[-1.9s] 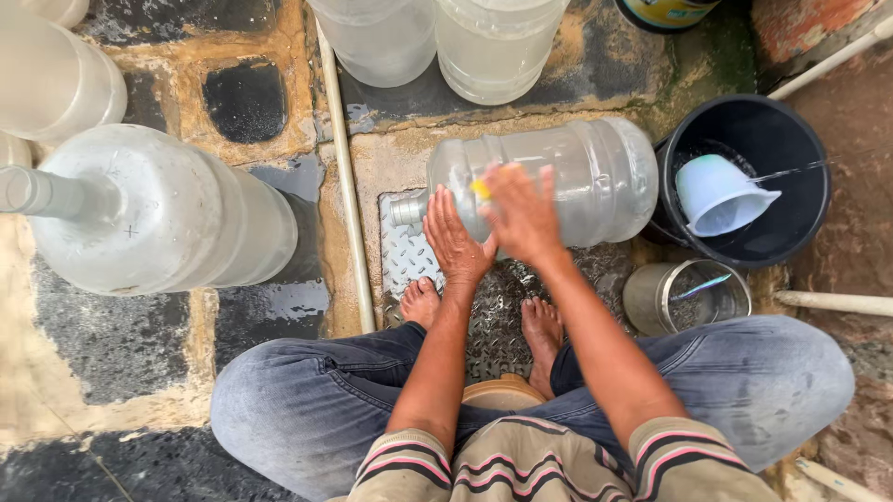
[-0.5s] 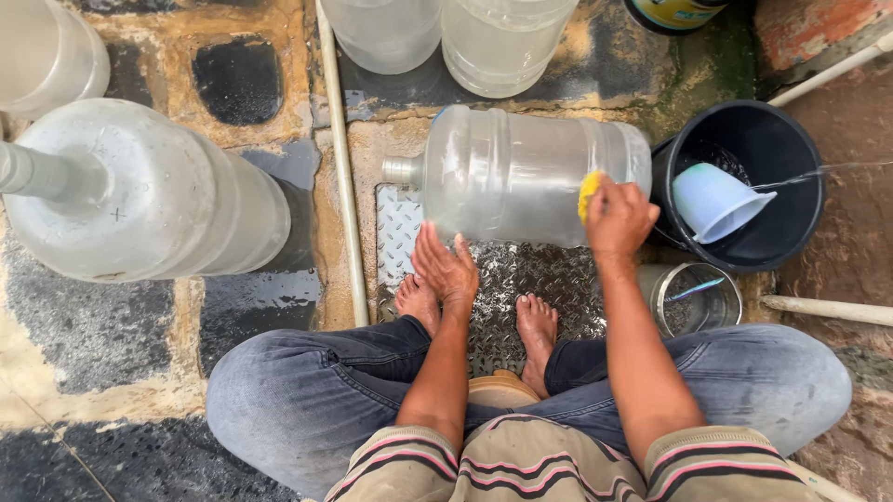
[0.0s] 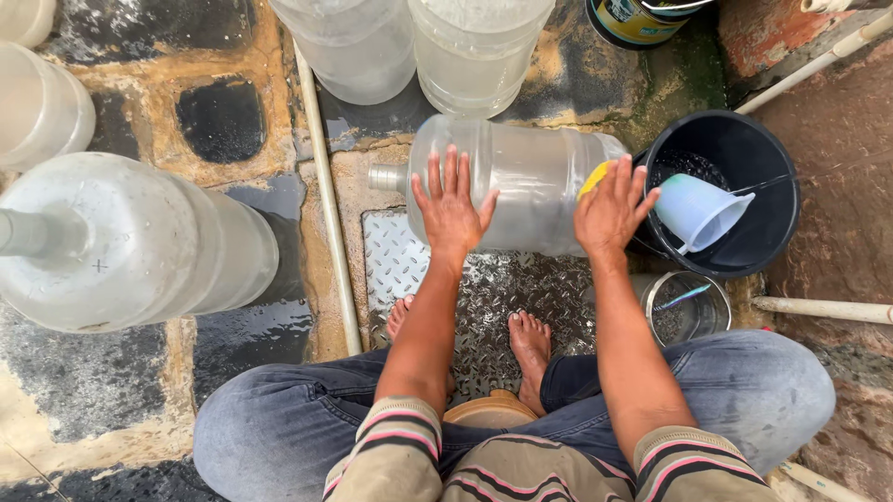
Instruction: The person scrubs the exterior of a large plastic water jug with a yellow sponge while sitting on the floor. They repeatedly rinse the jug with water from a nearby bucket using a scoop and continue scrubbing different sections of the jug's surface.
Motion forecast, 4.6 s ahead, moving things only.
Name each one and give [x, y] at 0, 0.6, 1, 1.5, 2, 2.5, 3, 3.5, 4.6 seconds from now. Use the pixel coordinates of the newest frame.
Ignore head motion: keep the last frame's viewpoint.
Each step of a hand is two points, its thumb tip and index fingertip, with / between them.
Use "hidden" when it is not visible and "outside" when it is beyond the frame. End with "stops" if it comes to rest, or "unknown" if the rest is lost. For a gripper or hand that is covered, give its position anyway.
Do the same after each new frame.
clear water jug with blue US lettering: [516, 185] [519, 195] [526, 207] [522, 206] [520, 201] [523, 206] [520, 204] [515, 186] [500, 193]
yellow sponge: [596, 179] [615, 153] [479, 218] [473, 196] [459, 160] [481, 255] [448, 193] [463, 182] [585, 163]
left hand: [495, 195]/[462, 156] [506, 260]/[474, 241] [462, 220]/[435, 196] [462, 230]/[434, 213] [469, 257]/[438, 246] [467, 268]/[439, 262] [468, 271]/[438, 265] [447, 252]/[419, 240] [491, 207]/[467, 175]
right hand: [587, 192]/[616, 161] [581, 165]/[601, 141] [478, 239]/[477, 208] [476, 216]/[476, 198] [464, 162]/[467, 150] [482, 255]/[481, 239] [452, 199]/[450, 184] [472, 198]/[472, 169] [583, 179]/[592, 159]

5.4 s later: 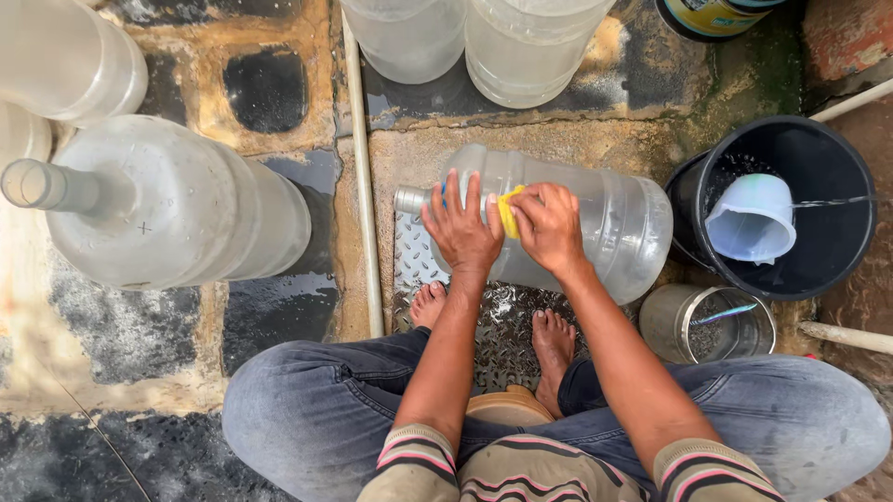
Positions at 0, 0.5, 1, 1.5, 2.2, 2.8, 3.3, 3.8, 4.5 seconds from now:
clear water jug with blue US lettering: [548, 223] [549, 213] [548, 215] [554, 214] [558, 227] [557, 198] [576, 226] [562, 208] [560, 190]
yellow sponge: [509, 211] [504, 219] [513, 225] [521, 173] [496, 195] [496, 212] [583, 193] [608, 196] [648, 203]
left hand: [490, 204]/[476, 181] [483, 198]/[476, 172] [482, 201]/[475, 176] [485, 240]/[473, 218] [468, 230]/[450, 209] [485, 241]/[455, 224] [547, 227]/[527, 193] [526, 250]/[508, 223] [587, 207]/[568, 167]
right hand: [521, 201]/[518, 195] [514, 214]/[510, 208] [524, 216]/[523, 210] [533, 178]/[530, 164] [498, 200]/[494, 189] [498, 236]/[497, 201] [575, 204]/[593, 172] [585, 202]/[624, 171] [648, 206]/[644, 194]

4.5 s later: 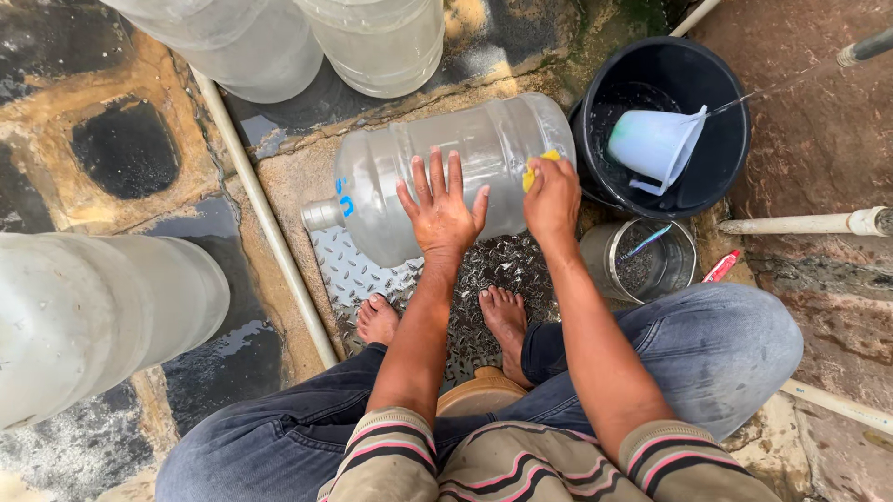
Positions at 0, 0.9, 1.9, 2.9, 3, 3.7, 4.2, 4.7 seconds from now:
clear water jug with blue US lettering: [452, 179] [443, 207] [437, 221] [430, 183] [440, 178] [430, 178] [416, 174] [422, 168]
yellow sponge: [539, 169] [527, 215] [523, 212] [502, 154] [467, 154] [433, 176] [449, 144] [337, 161]
light blue plastic water scoop: [656, 145] [656, 145] [656, 145] [656, 145] [656, 145] [632, 157] [593, 112] [639, 146]
left hand: [483, 189]/[452, 155] [484, 189]/[467, 166] [479, 228]/[458, 204] [420, 200]/[385, 170] [429, 194]/[396, 155] [448, 190]/[433, 157] [487, 158]/[451, 121] [354, 150]/[317, 132]
right hand: [539, 171]/[533, 160] [521, 228]/[517, 220] [518, 232]/[515, 225] [466, 193]/[489, 151] [441, 201]/[455, 156] [637, 152]/[641, 132] [601, 117]/[592, 73] [594, 90]/[617, 61]

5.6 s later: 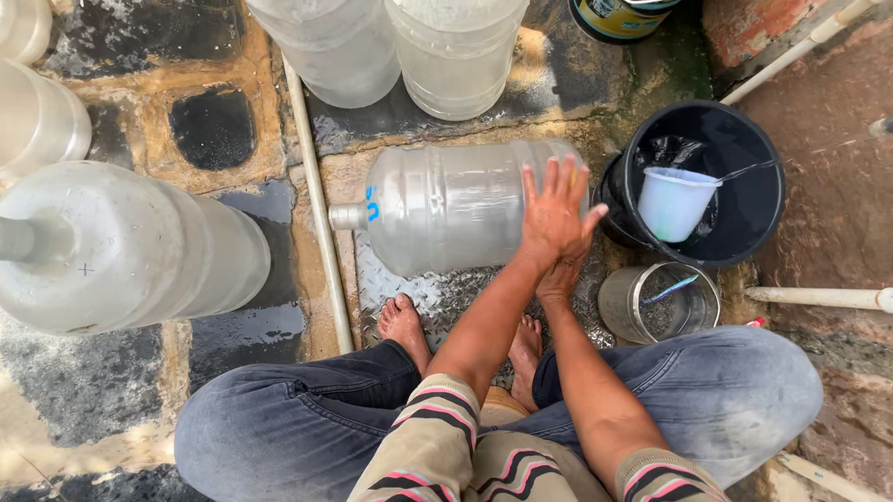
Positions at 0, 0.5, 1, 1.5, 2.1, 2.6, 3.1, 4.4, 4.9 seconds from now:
clear water jug with blue US lettering: [474, 206] [469, 210] [483, 204] [501, 206] [504, 199] [495, 178] [493, 179] [466, 166] [482, 163]
yellow sponge: [415, 180] [428, 184] [561, 152] [558, 185] [470, 170] [509, 190] [463, 173] [477, 169] [392, 183]
left hand: [589, 203]/[568, 160] [407, 191]/[388, 157] [423, 232]/[394, 211] [435, 253]/[405, 240] [449, 226]/[422, 206] [447, 231]/[410, 223] [450, 232]/[398, 211] [425, 225]/[390, 207] [438, 231]/[396, 207]
right hand: [550, 238]/[591, 222] [512, 214]/[527, 185] [548, 170]/[562, 140] [552, 203]/[569, 177] [480, 185]/[480, 166] [512, 202]/[523, 171] [468, 197]/[475, 159] [482, 191]/[495, 154] [397, 208]/[399, 167]

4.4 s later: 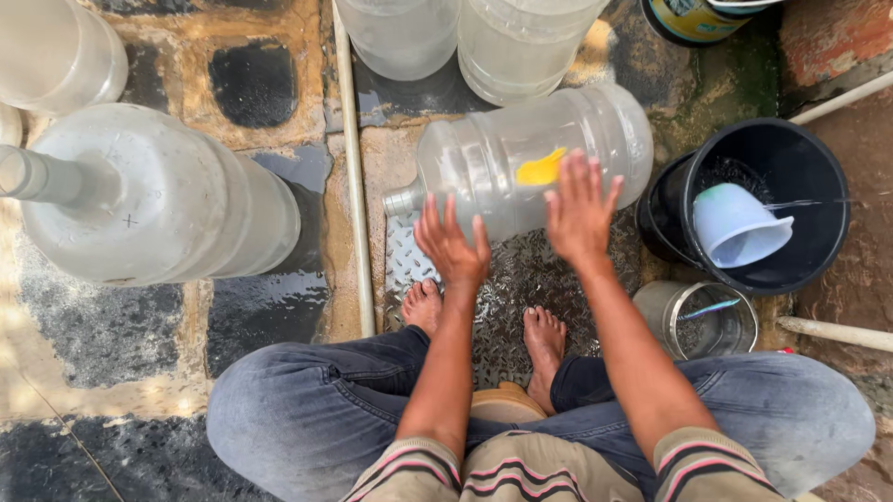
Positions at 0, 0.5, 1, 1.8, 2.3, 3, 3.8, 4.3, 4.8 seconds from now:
clear water jug with blue US lettering: [530, 165] [550, 164] [570, 212] [557, 214] [548, 217] [540, 217] [527, 213] [521, 209] [527, 214]
yellow sponge: [541, 169] [454, 173] [636, 163] [613, 192] [616, 211] [612, 204] [564, 176] [581, 178] [543, 197]
light blue plastic water scoop: [738, 226] [738, 226] [738, 226] [738, 226] [727, 237] [741, 196] [742, 230] stops
left hand: [477, 219]/[446, 196] [491, 227]/[453, 198] [497, 262]/[475, 249] [507, 237]/[485, 212] [615, 240]/[617, 204] [617, 227]/[614, 195] [570, 213]/[557, 171] [584, 220]/[567, 177] [518, 225]/[498, 179]
right hand: [543, 193]/[562, 156] [457, 199]/[463, 157] [624, 164]/[632, 150] [594, 216]/[631, 188] [754, 235]/[745, 209] [783, 208]/[802, 168] [632, 191]/[670, 175] [614, 238]/[640, 228] [524, 220]/[532, 187]

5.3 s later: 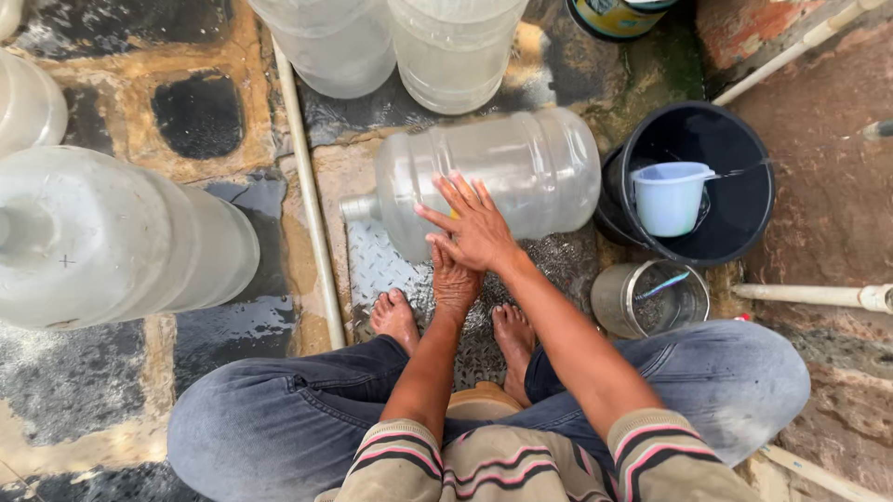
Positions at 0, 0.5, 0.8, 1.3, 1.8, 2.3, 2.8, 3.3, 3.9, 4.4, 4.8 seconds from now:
clear water jug with blue US lettering: [484, 183] [510, 146] [505, 124] [500, 132] [460, 117] [472, 167] [488, 166] [531, 167] [537, 166] [539, 189] [515, 195]
yellow sponge: [455, 213] [536, 158] [516, 110] [564, 82] [522, 140] [466, 216] [533, 140] [644, 171] [733, 195] [876, 178] hidden
light blue plastic water scoop: [670, 197] [670, 197] [670, 197] [670, 197] [670, 197] [670, 197] [670, 197] [676, 190] [733, 170] [842, 117] [830, 97]
left hand: [488, 258]/[476, 227] [465, 153]/[439, 115] [473, 190]/[442, 153] [422, 214]/[395, 213] [415, 116]/[375, 96] [508, 113]/[468, 74] [517, 155]/[484, 120] [541, 137]/[516, 105] [544, 136]/[519, 109] [644, 149]/[617, 94] [652, 146]/[629, 89]
right hand: [455, 219]/[452, 188] [553, 141]/[561, 112] [520, 118]/[533, 90] [558, 93]/[567, 58] [527, 69]/[512, 36] [472, 220]/[492, 172] [533, 144]/[536, 106] [714, 179]/[689, 209] [697, 178]/[728, 190] [788, 187]/[869, 176] [875, 147]/outside

